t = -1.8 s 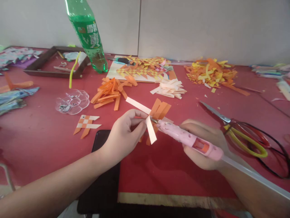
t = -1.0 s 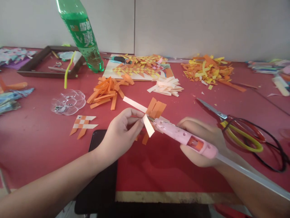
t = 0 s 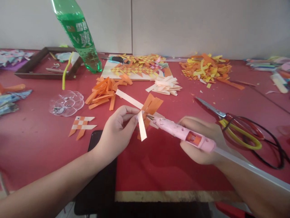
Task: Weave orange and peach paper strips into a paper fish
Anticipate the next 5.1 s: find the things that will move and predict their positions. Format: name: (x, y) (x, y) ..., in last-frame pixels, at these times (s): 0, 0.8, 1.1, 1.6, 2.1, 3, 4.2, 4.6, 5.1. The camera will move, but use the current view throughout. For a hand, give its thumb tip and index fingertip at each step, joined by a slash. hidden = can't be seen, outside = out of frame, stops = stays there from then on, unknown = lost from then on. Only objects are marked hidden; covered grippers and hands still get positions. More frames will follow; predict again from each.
pink hot glue gun: (184, 133) (198, 116) (194, 102) (189, 110) (186, 109) stops
orange and peach paper strip weave: (147, 113) (144, 110) (145, 112) (154, 122) (161, 128) (159, 130) (158, 128) (159, 125) (157, 122)
left hand: (139, 115)/(138, 115) (137, 111)/(135, 113) (140, 113)/(138, 113) (148, 123)/(149, 119) (150, 133)/(156, 128) (155, 126)/(155, 130) (154, 125)/(156, 130) (147, 124)/(153, 123) (151, 124)/(148, 126)
right hand: (186, 135)/(189, 139) (191, 126)/(189, 126) (184, 109)/(186, 121) (192, 110)/(205, 114) (168, 140)/(170, 148) (166, 134)/(175, 141) (168, 130)/(180, 130) (173, 126)/(181, 128) (174, 127)/(178, 130)

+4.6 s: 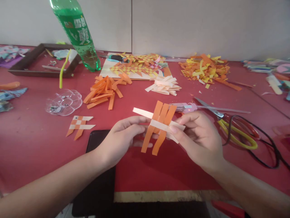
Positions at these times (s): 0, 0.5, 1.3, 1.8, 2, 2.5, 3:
pink hot glue gun: (186, 108) (186, 108) (200, 95) (204, 124) (206, 144) (192, 143) (190, 143)
orange and peach paper strip weave: (159, 125) (157, 122) (144, 110) (151, 120) stops
left hand: (147, 124)/(153, 123) (151, 124)/(148, 127) (138, 110)/(135, 112) (146, 121)/(145, 122) (144, 122)/(145, 122) (141, 123)/(145, 122) (142, 124)/(146, 123)
right hand: (172, 127)/(181, 128) (174, 128)/(177, 130) (188, 108)/(209, 102) unknown

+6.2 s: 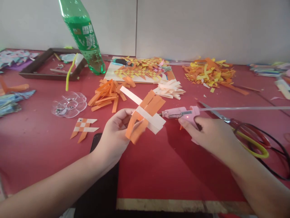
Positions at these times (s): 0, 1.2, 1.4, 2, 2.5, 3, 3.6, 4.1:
orange and peach paper strip weave: (146, 114) (164, 135) (166, 138) (165, 138) (165, 135) (165, 135) (164, 137) (164, 137)
left hand: (148, 121)/(140, 119) (169, 149)/(160, 140) (169, 152)/(163, 143) (170, 151)/(165, 141) (170, 145)/(162, 141) (168, 145)/(160, 140) (167, 145)/(161, 138) (166, 146)/(156, 136)
right hand: (181, 120)/(203, 134) (178, 138)/(176, 141) (181, 138)/(180, 141) (179, 139)/(180, 143) (179, 138)/(187, 143) (182, 138)/(197, 139) (183, 137)/(193, 133) (183, 138)/(196, 135)

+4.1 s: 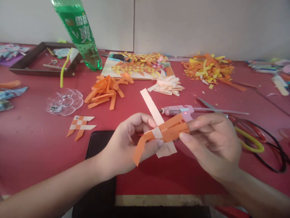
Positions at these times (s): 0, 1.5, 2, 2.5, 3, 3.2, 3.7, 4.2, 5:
orange and peach paper strip weave: (162, 134) (171, 136) (172, 143) (171, 144) (169, 145) (170, 146) (169, 146) (167, 135) (167, 137)
left hand: (165, 142)/(154, 132) (165, 138)/(165, 138) (167, 144)/(165, 145) (169, 143)/(168, 145) (167, 141)/(162, 145) (168, 144)/(164, 147) (167, 145)/(161, 151) (163, 133)/(159, 140) (167, 138)/(167, 144)
right hand: (181, 134)/(195, 130) (184, 138)/(189, 141) (182, 134)/(188, 138) (178, 134)/(188, 138) (177, 135)/(187, 139) (176, 136)/(185, 140) (174, 135)/(180, 133) (178, 132)/(182, 118) (177, 128)/(176, 128)

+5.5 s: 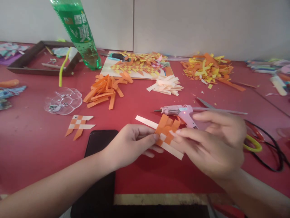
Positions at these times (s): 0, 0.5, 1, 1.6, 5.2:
orange and peach paper strip weave: (167, 135) (162, 129) (159, 127) (147, 107) (148, 115)
left hand: (161, 135)/(165, 142) (161, 130)/(162, 138) (159, 128)/(157, 137) (142, 112)/(142, 116) (143, 117)/(142, 117)
right hand: (177, 132)/(178, 134) (170, 148)/(160, 153) (184, 134)/(183, 133) (187, 127)/(192, 120) unknown

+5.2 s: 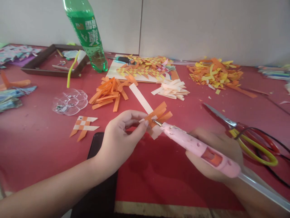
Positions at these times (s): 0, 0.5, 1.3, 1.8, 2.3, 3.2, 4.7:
pink hot glue gun: hidden hidden (196, 116) (186, 113) stops
orange and peach paper strip weave: (153, 120) (153, 118) (155, 119) (172, 154) (170, 154) (170, 136) (169, 141)
left hand: (148, 121)/(146, 121) (147, 118)/(144, 120) (145, 117)/(144, 116) (165, 149)/(165, 148) (163, 149)/(162, 147) (168, 141)/(160, 136) (168, 141)/(160, 150)

